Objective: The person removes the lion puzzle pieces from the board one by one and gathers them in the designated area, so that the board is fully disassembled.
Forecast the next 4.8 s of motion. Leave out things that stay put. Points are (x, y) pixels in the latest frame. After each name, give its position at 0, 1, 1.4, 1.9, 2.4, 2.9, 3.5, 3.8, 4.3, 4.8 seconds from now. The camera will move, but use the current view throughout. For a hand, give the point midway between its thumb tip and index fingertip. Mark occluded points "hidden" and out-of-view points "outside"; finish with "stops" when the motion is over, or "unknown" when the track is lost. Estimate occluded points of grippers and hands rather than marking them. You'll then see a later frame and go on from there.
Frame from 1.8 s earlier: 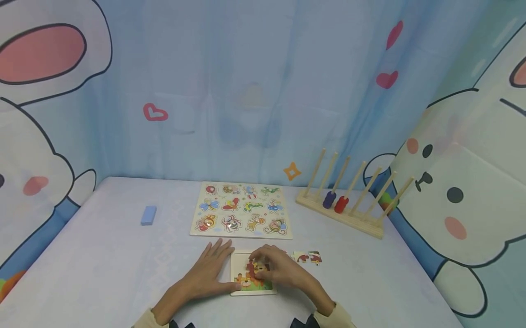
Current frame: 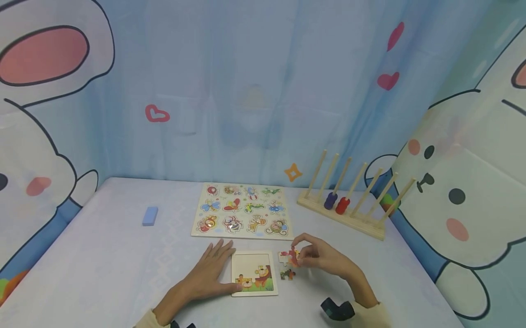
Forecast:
red lion mane puzzle piece: (294, 258) (304, 273) stops
right hand: (307, 251) (318, 267) (317, 266) (318, 266) (303, 253) (276, 267) (275, 272) (275, 271) stops

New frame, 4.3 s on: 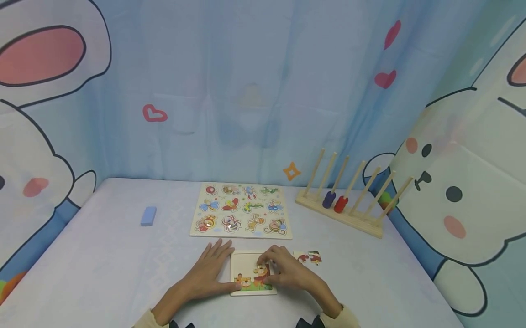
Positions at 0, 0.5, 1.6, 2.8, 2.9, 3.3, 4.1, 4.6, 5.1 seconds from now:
lion face puzzle piece: (261, 270) (260, 270) (282, 259) (319, 270) stops
right hand: (274, 269) (275, 266) (300, 252) (333, 264) (333, 264) (333, 265) (313, 241) (262, 267) (259, 277)

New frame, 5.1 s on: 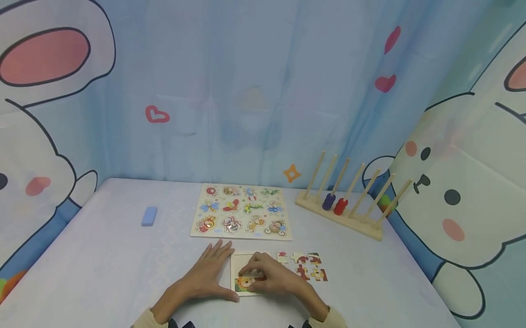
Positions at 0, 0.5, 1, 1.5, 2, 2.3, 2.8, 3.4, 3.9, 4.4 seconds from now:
orange and green cub corner puzzle piece: (241, 283) (241, 284) (241, 283) (241, 283) (241, 282) (259, 272) (290, 284) (289, 293) stops
right hand: (259, 278) (259, 278) (260, 276) (258, 274) (257, 273) (275, 262) (302, 273) (301, 281) (298, 271) (271, 273)

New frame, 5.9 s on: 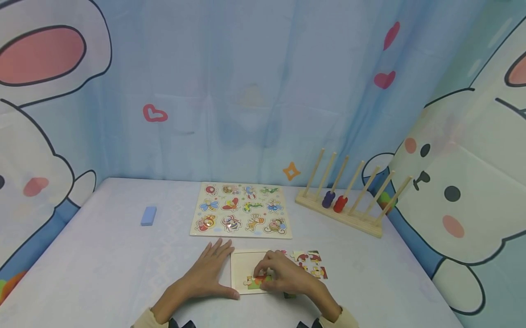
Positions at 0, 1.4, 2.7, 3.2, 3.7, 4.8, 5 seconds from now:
yellow and green edge puzzle piece: (253, 283) (253, 282) (270, 272) (303, 280) (308, 287) stops
right hand: (272, 278) (274, 276) (287, 263) (316, 267) (323, 275) stops

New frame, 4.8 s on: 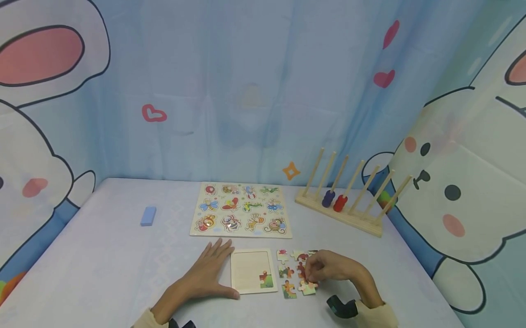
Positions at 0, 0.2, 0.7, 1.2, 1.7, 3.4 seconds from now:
green and red corner puzzle piece: (266, 281) (266, 281) (266, 281) (266, 281) (266, 281) (324, 282)
right hand: (320, 274) (320, 275) (317, 269) (285, 267) (281, 275) (336, 268)

